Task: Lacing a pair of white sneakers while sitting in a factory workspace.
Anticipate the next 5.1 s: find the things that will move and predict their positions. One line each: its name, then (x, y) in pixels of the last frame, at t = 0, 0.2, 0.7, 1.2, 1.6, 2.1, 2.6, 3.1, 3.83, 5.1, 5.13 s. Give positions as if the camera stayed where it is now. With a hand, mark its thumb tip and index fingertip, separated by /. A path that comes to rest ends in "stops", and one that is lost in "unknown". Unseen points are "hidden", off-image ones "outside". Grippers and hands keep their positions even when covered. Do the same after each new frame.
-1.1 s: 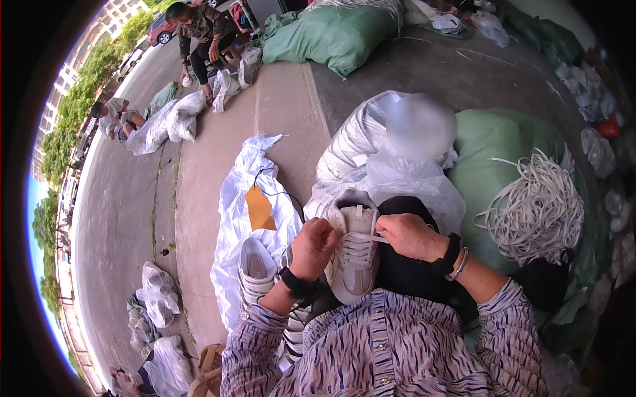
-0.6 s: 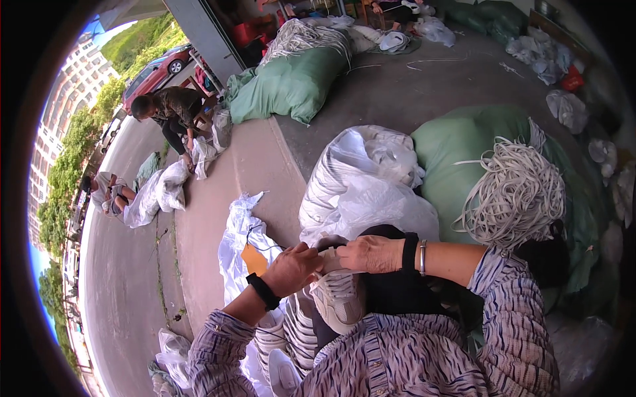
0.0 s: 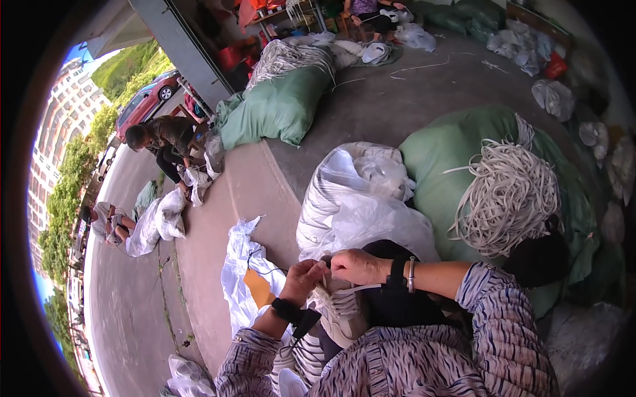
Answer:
white shoelace: (331, 289) (331, 290) (333, 302) (338, 284) (342, 286) (342, 289) (337, 292) (339, 289) (343, 290) (338, 294) (338, 294)
left hand: (329, 269)/(329, 274) (322, 265)/(324, 272) (322, 280)/(326, 254) (257, 280)/(267, 279) (215, 285)/(221, 280) (327, 293)/(317, 290) (290, 295)/(297, 300) (250, 277)/(258, 276) (321, 288)/(324, 295) stops
right hand: (337, 274)/(338, 271) (331, 274)/(333, 274) (298, 272)/(303, 275) (436, 175)/(432, 181) (363, 246)/(352, 243) (366, 273)/(368, 274) (361, 279)/(364, 277) (359, 270)/(357, 270) (347, 211)/(350, 209) (332, 281)/(332, 278) (332, 281)/(333, 278)

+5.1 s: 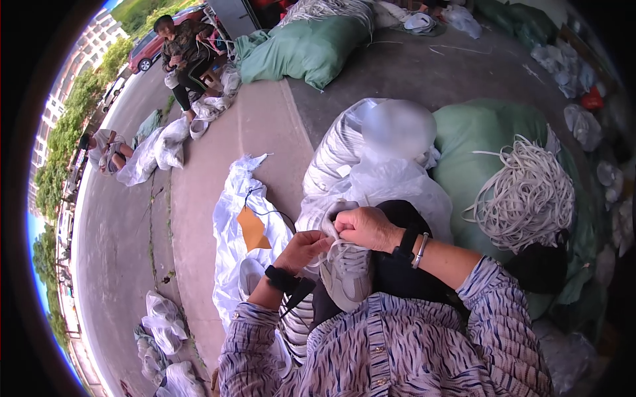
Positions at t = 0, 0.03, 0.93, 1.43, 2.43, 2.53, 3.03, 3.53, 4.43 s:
white shoelace: (344, 249) (343, 249) (352, 245) (351, 247) (352, 251) (355, 252) (355, 250) (356, 251) (339, 254)
left hand: (329, 238)/(330, 248) (329, 238)/(330, 248) (317, 239)/(324, 249) (315, 251)/(327, 254) (323, 238)/(328, 243) (332, 236)/(334, 240) (329, 239)/(334, 239) (327, 245)/(327, 242) (323, 217)/(324, 215)
right hand: (341, 233)/(341, 230) (341, 234)/(342, 231) (382, 237)/(380, 243) (379, 249)/(382, 257) (370, 248)/(373, 260) (370, 246)/(373, 258) (373, 246)/(372, 255) (372, 247)/(371, 256) (356, 256)/(361, 266)

